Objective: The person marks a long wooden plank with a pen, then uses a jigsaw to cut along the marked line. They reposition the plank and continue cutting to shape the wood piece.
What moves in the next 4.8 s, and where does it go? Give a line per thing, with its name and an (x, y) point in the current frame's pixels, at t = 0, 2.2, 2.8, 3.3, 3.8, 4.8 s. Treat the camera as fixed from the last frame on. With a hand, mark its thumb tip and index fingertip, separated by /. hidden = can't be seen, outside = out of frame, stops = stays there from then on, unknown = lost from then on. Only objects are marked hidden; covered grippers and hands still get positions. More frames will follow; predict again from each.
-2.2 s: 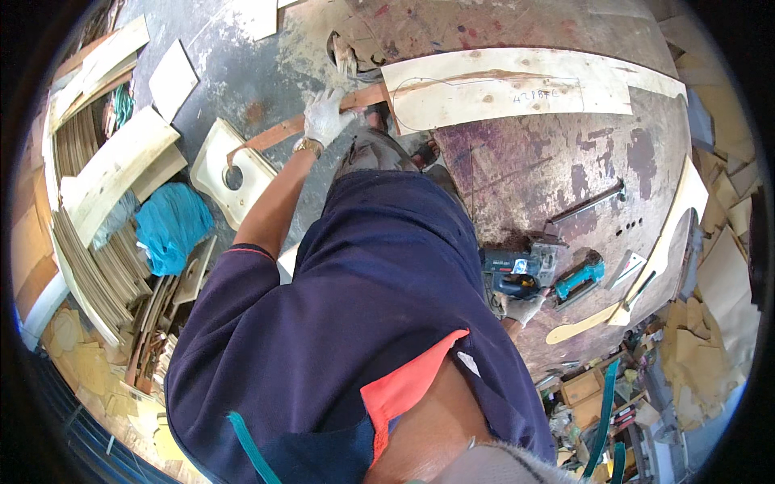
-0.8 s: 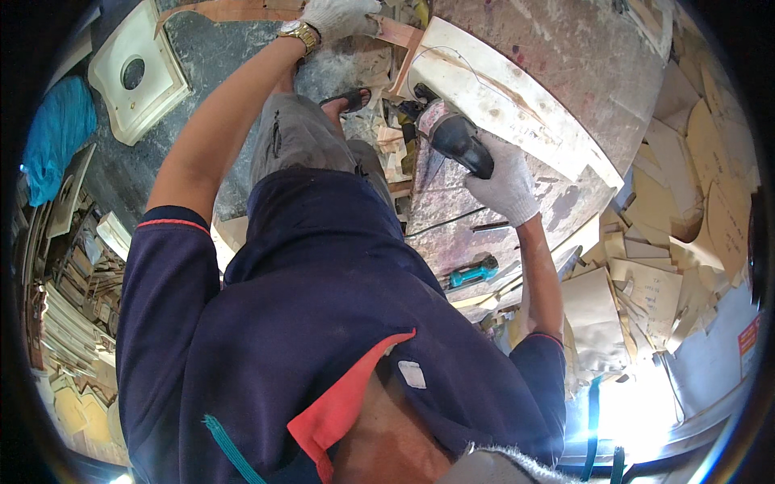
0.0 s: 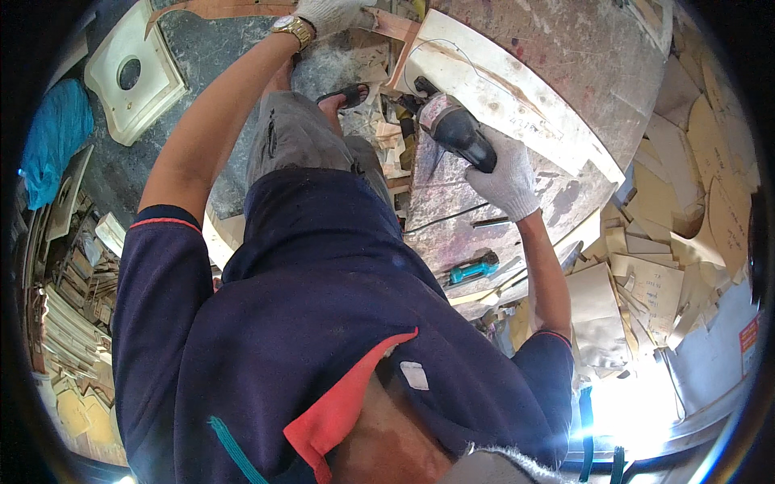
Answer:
blue and black jigsaw: (448, 126) (435, 125) (432, 121) (428, 117) (423, 118) (417, 117)
thin brown wood strip: (279, 7) (275, 16) (273, 19) (270, 27) (261, 38) (253, 53)
left hand: (360, 13)/(355, 10) (363, 26)/(351, 21) (365, 30)/(352, 21) (366, 34)/(355, 20) (359, 41)/(348, 33) (354, 51)/(343, 42)
right hand: (470, 167)/(474, 142) (450, 163)/(451, 146) (442, 155)/(446, 140) (434, 157)/(440, 142) (424, 157)/(432, 142) (410, 151)/(423, 140)

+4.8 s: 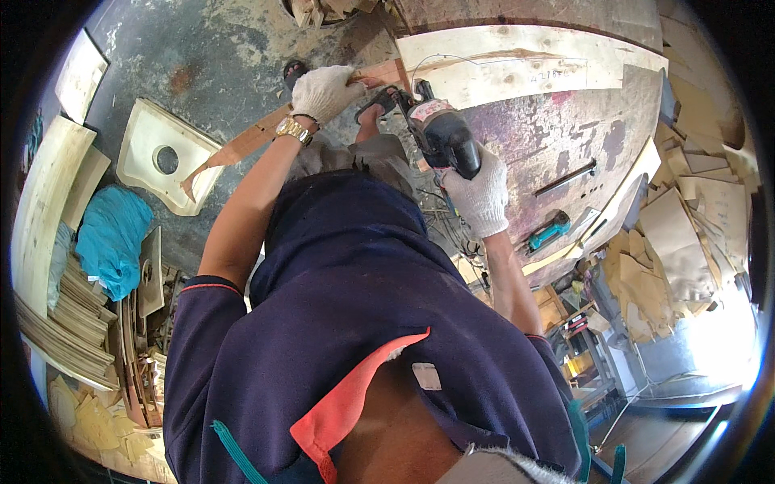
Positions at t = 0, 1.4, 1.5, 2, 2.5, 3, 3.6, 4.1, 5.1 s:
blue and black jigsaw: (441, 133) (437, 123) (436, 123) (431, 111) (416, 95) (444, 101) (516, 168) (547, 198) (526, 159)
thin brown wood strip: (276, 123) (278, 133) (278, 135) (276, 136) (276, 140) (257, 159) (295, 134) (617, 195) (444, 312)
left hand: (362, 86)/(348, 79) (363, 95)/(351, 87) (364, 95)/(351, 85) (368, 93)/(355, 85) (358, 87)/(347, 78) (324, 91)/(308, 85) (205, 28)/(223, 42) (631, 82)/(608, 78) (496, 181)/(487, 170)
right hand: (446, 168)/(454, 151) (441, 157)/(448, 142) (441, 156)/(448, 142) (436, 139)/(444, 126) (417, 113)/(425, 103) (445, 107)/(442, 100) (529, 190)/(531, 176) (487, 200)/(512, 193) (410, 280)/(396, 287)

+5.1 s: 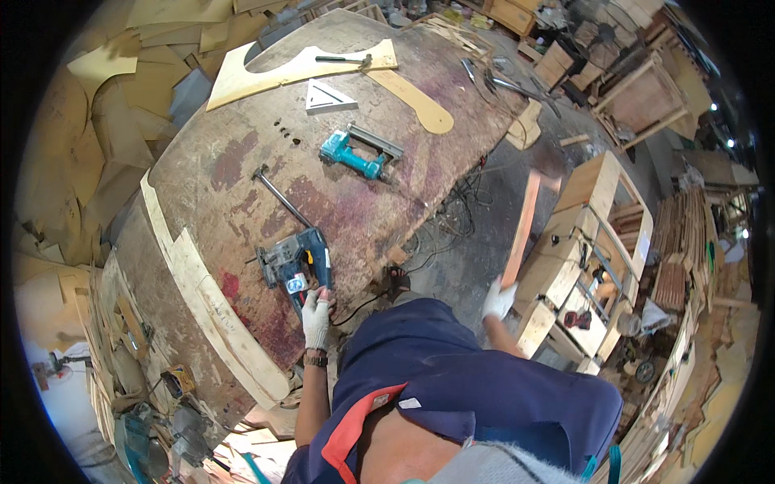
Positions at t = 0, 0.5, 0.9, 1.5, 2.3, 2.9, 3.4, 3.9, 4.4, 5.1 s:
blue and black jigsaw: (294, 261) (299, 260) (296, 277) (323, 242) (323, 328) (338, 360) (320, 357) stops
long pale plywood plank: (208, 305) (208, 305) (203, 310) (223, 303) (272, 313) (290, 307) (306, 314) stops
thin brown wood strip: (523, 227) (492, 7) hidden hidden hidden hidden hidden hidden hidden hidden
left hand: (321, 290)/(324, 289) (305, 296)/(308, 292) (255, 373)/(251, 369) (257, 371)/(249, 373) (305, 341)/(294, 349) (294, 302)/(262, 297) stops
right hand: (497, 273)/(516, 278) (427, 65)/(439, 59) (316, 243)/(321, 227) (335, 214)/(337, 214) (339, 269)/(339, 280) (376, 343)/(368, 327) (351, 332)/(342, 323) (351, 333)/(342, 324) (351, 334)/(342, 324) (350, 341)/(344, 328)

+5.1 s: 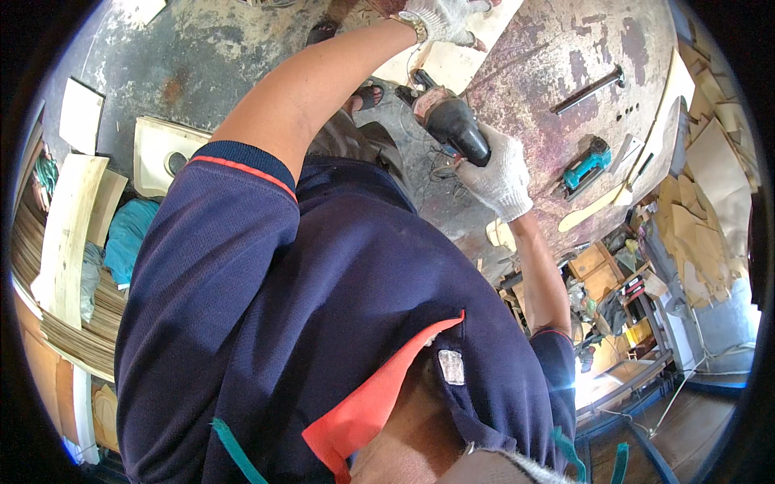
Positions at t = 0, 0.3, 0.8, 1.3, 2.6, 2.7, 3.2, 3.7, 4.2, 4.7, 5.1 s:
blue and black jigsaw: (447, 119) (445, 118) (441, 117) (436, 114) (425, 111) (425, 109) (419, 101) (416, 162) (421, 167) (419, 163) (418, 160)
long pale plywood plank: (458, 58) (458, 58) (458, 58) (458, 58) (458, 58) (458, 58) (458, 34) (453, 70) (443, 78) stops
left hand: (478, 40)/(495, 1) (478, 40)/(495, 1) (480, 45)/(495, 1) (481, 46)/(497, 1) (478, 50)/(495, 5) (478, 49)/(495, 5) (482, 13)/outside (466, 47)/outside (487, 55)/(501, 33) stops
right hand: (461, 161)/(468, 143) (455, 160)/(465, 142) (448, 158)/(457, 138) (437, 156)/(451, 136) (419, 147)/(430, 134) (419, 146)/(430, 132) (410, 135)/(422, 122) (404, 204)/(421, 185) (412, 208)/(426, 190) (405, 201)/(419, 184) (401, 199)/(418, 181)

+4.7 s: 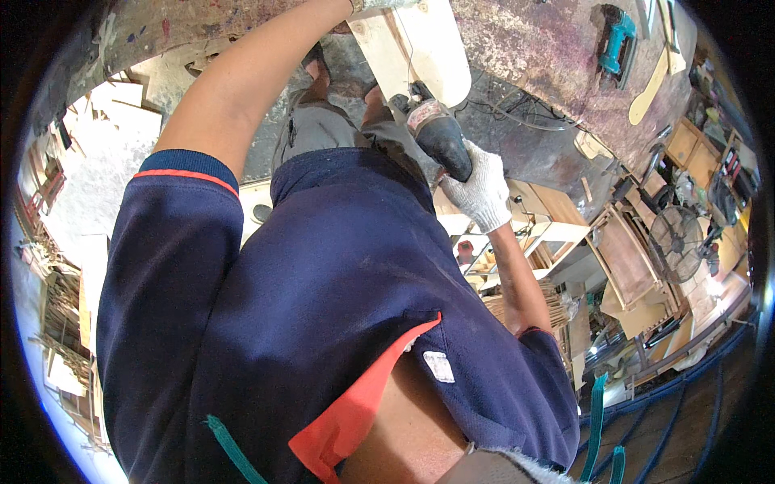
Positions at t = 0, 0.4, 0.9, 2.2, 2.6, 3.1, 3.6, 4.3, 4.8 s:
blue and black jigsaw: (436, 131) (433, 130) (427, 129) (420, 122) (417, 120) (418, 112) (420, 110) (419, 143) (417, 138)
long pale plywood plank: (412, 39) (411, 37) (410, 36) (390, 26) (382, 7) outside outside (351, 2) outside
left hand: outside outside outside outside outside outside outside (409, 2)/outside (408, 1)/outside
right hand: (440, 173)/(449, 150) (435, 173)/(445, 148) (423, 172)/(439, 149) (410, 165)/(425, 148) (404, 162)/(421, 144) (402, 153)/(419, 138) (403, 146)/(422, 132) (407, 183)/(422, 168) (404, 176)/(420, 163)

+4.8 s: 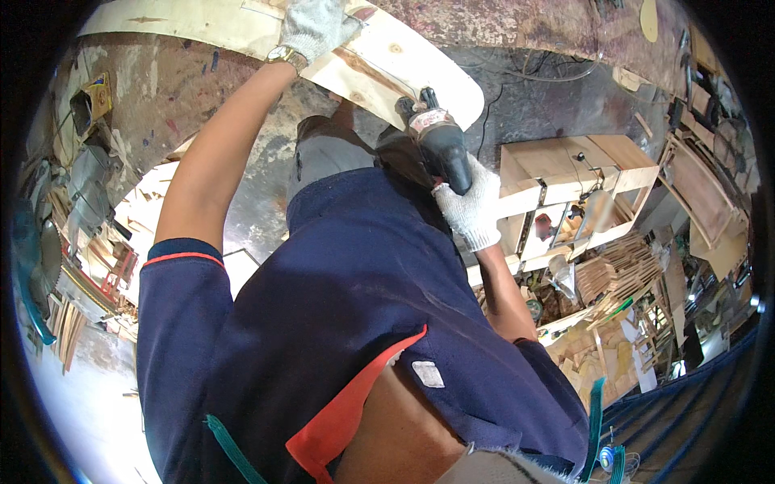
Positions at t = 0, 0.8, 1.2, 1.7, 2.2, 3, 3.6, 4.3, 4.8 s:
long pale plywood plank: (309, 31) (280, 17) (279, 14) (277, 18) (278, 16) (280, 20) (284, 32) (289, 32) (295, 36)

